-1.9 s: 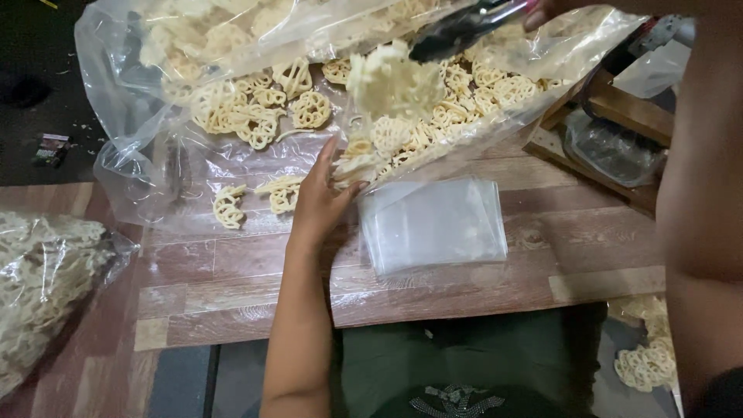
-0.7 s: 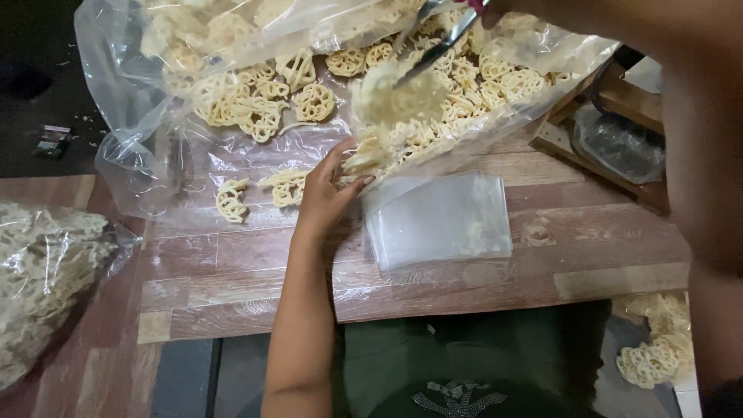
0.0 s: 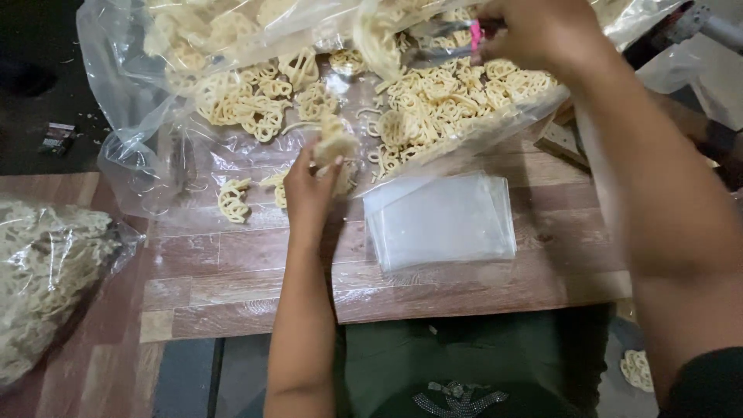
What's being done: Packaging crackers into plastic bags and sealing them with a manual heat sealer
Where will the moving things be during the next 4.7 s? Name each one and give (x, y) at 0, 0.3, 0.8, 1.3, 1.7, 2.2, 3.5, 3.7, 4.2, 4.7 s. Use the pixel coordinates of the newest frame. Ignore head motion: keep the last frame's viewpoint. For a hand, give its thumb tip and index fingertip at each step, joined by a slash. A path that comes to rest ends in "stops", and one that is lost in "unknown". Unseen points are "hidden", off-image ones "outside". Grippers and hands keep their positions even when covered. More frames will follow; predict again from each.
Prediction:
metal tongs with pink band: (453, 41) (422, 108) (453, 15) (523, 143) (557, 207) hidden (598, 214) stops
small clear plastic cracker bag: (334, 151) (343, 162) (343, 140) (344, 141) (386, 141) (560, 227) (654, 178) (659, 188) (677, 160) (712, 136)
round lattice cracker: (377, 37) (375, 118) (353, 22) (340, 127) hidden hidden hidden hidden hidden hidden
left hand: (341, 163)/(326, 138) (341, 159)/(327, 140) (355, 164)/(318, 128) (350, 159)/(311, 122) (401, 182)/(382, 134) (552, 191)/(562, 183) (653, 133)/(663, 139) (645, 126)/(653, 120) (659, 127)/(670, 121) (735, 52)/(719, 59)
right hand: (472, 59)/(477, 19) (447, 102)/(439, 96) (492, 22)/(492, 9) unknown

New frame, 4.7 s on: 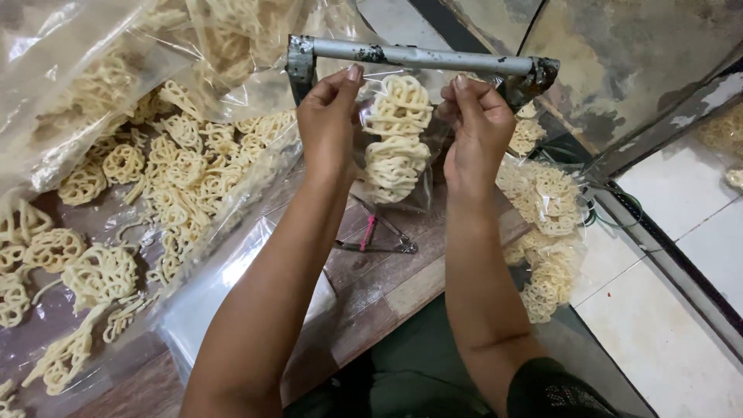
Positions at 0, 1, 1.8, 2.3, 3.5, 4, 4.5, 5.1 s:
metal tongs with pink band: (371, 232) (371, 232) (371, 232) (371, 232) (371, 232) (371, 232) (353, 236) (121, 260)
small clear plastic cracker bag: (397, 139) (470, 222) (554, 203) hidden hidden hidden hidden hidden
small clear plastic cracker bag: hidden hidden hidden (266, 292) (233, 304) (269, 257) outside (21, 337)
left hand: (354, 70)/(360, 73) (413, 179)/(412, 177) (487, 283)/(486, 252) (256, 268)/(233, 236) (230, 272)/(215, 285) (263, 308)/(267, 276) outside outside
right hand: (461, 80)/(458, 84) (492, 220)/(528, 206) (546, 231)/(584, 215) (277, 248)/(281, 217) (249, 302)/(256, 287) (319, 251)/(306, 225) (363, 262)/(360, 207) (156, 248)/(136, 247)

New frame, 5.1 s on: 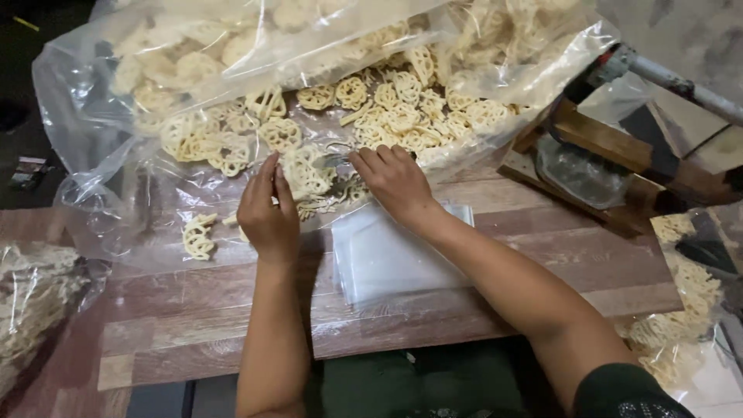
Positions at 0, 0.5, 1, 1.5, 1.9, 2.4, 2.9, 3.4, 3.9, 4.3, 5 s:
metal tongs with pink band: (345, 160) (399, 188) (402, 206) (384, 192) (391, 193) (394, 187) (398, 192) (409, 186) (392, 191) (439, 130) (397, 194)
small clear plastic cracker bag: (296, 180) (305, 184) (314, 195) (337, 200) (333, 190) (343, 193) (333, 183) (346, 187) (336, 176) (331, 170) (327, 174)
large lattice cracker: (308, 171) (335, 175) (334, 209) hidden hidden hidden hidden hidden hidden hidden hidden
small round lattice cracker: hidden (305, 162) (305, 162) (305, 162) (305, 162) (305, 162) (305, 162) (337, 168) (329, 163) hidden hidden
left hand: (276, 167)/(276, 152) (287, 168)/(285, 156) (305, 176)/(310, 161) (336, 184)/(333, 163) (324, 178)/(320, 153) (338, 184)/(338, 160) (320, 180)/(317, 156) (347, 185)/(342, 157) (351, 192)/(343, 159) (318, 181)/(314, 149) (347, 195)/(352, 165)
right hand: (367, 165)/(357, 156) (416, 212)/(409, 181) (416, 220)/(402, 195) (398, 214)/(393, 187) (408, 214)/(401, 190) (411, 206)/(402, 181) (416, 213)/(408, 183) (425, 201)/(416, 176) (408, 211)/(403, 187) (452, 150)/(454, 121) (417, 205)/(409, 184)

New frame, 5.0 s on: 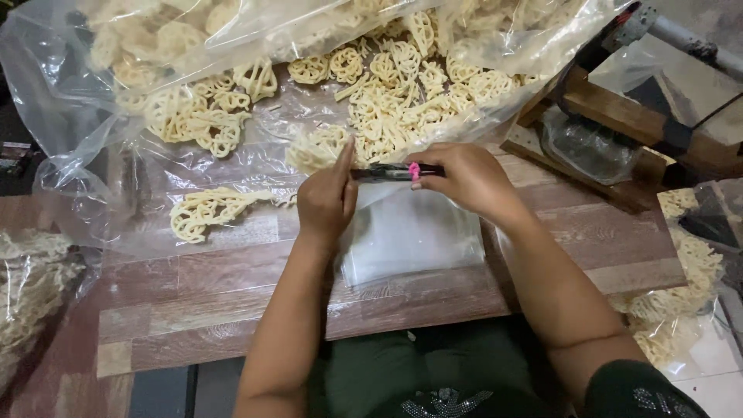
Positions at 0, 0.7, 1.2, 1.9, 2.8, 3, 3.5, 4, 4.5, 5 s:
metal tongs with pink band: (397, 173) (385, 81) (345, 88) (420, 157) (537, 227) stops
small clear plastic cracker bag: (323, 153) (297, 144) (299, 140) (346, 142) (528, 210) (529, 237) (588, 207) (606, 210) (614, 165) (652, 136)
left hand: (345, 175)/(349, 143) (286, 155)/(272, 124) (286, 156)/(280, 129) (345, 143)/(346, 112) (533, 162)/(522, 113) (580, 211)/(549, 174) (589, 181)/(592, 159) (602, 160)/(611, 139) (599, 131)/(596, 134) (662, 52)/(657, 56)
right hand: (419, 185)/(409, 163) (403, 109)/(398, 68) (363, 98)/(356, 76) (437, 193)/(437, 151) (565, 190)/(567, 186) (559, 185)/(563, 183) (632, 186)/(635, 177) (682, 168)/(678, 149) (685, 162)/(688, 160) outside

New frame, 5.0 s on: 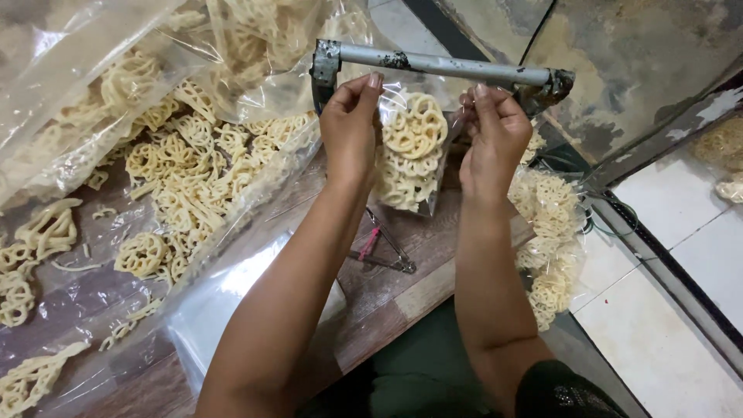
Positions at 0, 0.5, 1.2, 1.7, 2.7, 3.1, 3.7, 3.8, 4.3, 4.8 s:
metal tongs with pink band: (374, 244) (374, 244) (374, 244) (374, 244) (353, 221) (275, 246) (248, 186) (235, 185) (168, 255) outside
small clear plastic cracker bag: (411, 149) (412, 161) (354, 215) (590, 178) hidden hidden hidden hidden hidden hidden
small clear plastic cracker bag: hidden hidden hidden hidden (271, 293) (264, 294) (218, 273) (208, 275) (179, 313) outside
left hand: (374, 78)/(379, 78) (381, 108)/(382, 108) (307, 184)/(311, 188) (306, 240)/(310, 219) (256, 258)/(249, 256) (256, 269)/(249, 262) (115, 271)/(148, 280) (98, 274)/(127, 287) (147, 282)/(127, 291) outside
right hand: (480, 88)/(476, 92) (482, 109)/(496, 109) (487, 178)/(466, 184) (586, 193)/(595, 183) (352, 247)/(363, 188) (284, 269)/(273, 224) (247, 209)/(256, 188) (243, 208)/(246, 190) (180, 280)/(182, 255) (28, 326)/(12, 263)

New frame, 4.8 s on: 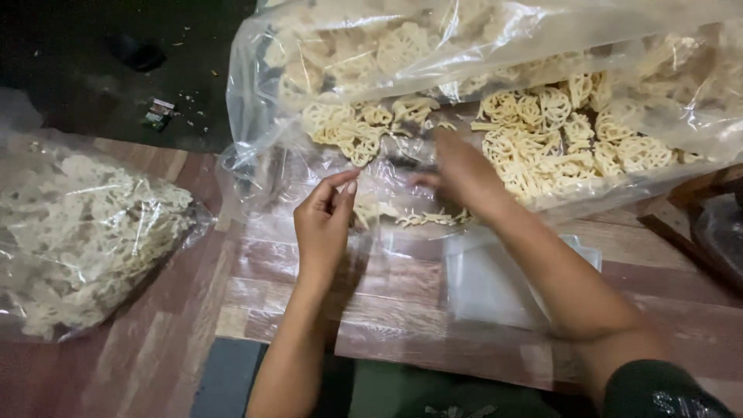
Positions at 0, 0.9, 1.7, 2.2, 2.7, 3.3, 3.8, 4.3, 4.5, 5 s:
metal tongs with pink band: (416, 157) (541, 216) (508, 175) (578, 209) (586, 127) (577, 178) (554, 159) (572, 164) (605, 174) (672, 281)
small clear plastic cracker bag: (362, 221) (438, 195) (486, 181) (531, 193) (494, 163) (517, 173) (482, 161) (504, 172) (504, 174) (625, 233)
round lattice cracker: (360, 144) (480, 184) hidden hidden hidden hidden hidden hidden hidden hidden
left hand: (353, 188)/(356, 173) (434, 173)/(440, 154) (488, 135)/(490, 127) (545, 187)/(559, 169) (490, 138)/(499, 122) (511, 138)/(520, 120) (471, 121)/(483, 110) (499, 132)/(508, 119) (496, 134)/(507, 120) (656, 180)/(686, 146)
right hand: (407, 178)/(421, 128) (536, 233)/(522, 197) (527, 192)/(519, 177) (585, 233)/(568, 201) (542, 124)/(541, 93) (588, 201)/(566, 169) (570, 182)/(555, 157) (594, 183)/(575, 138) (619, 202)/(621, 147) (646, 298)/(722, 245)

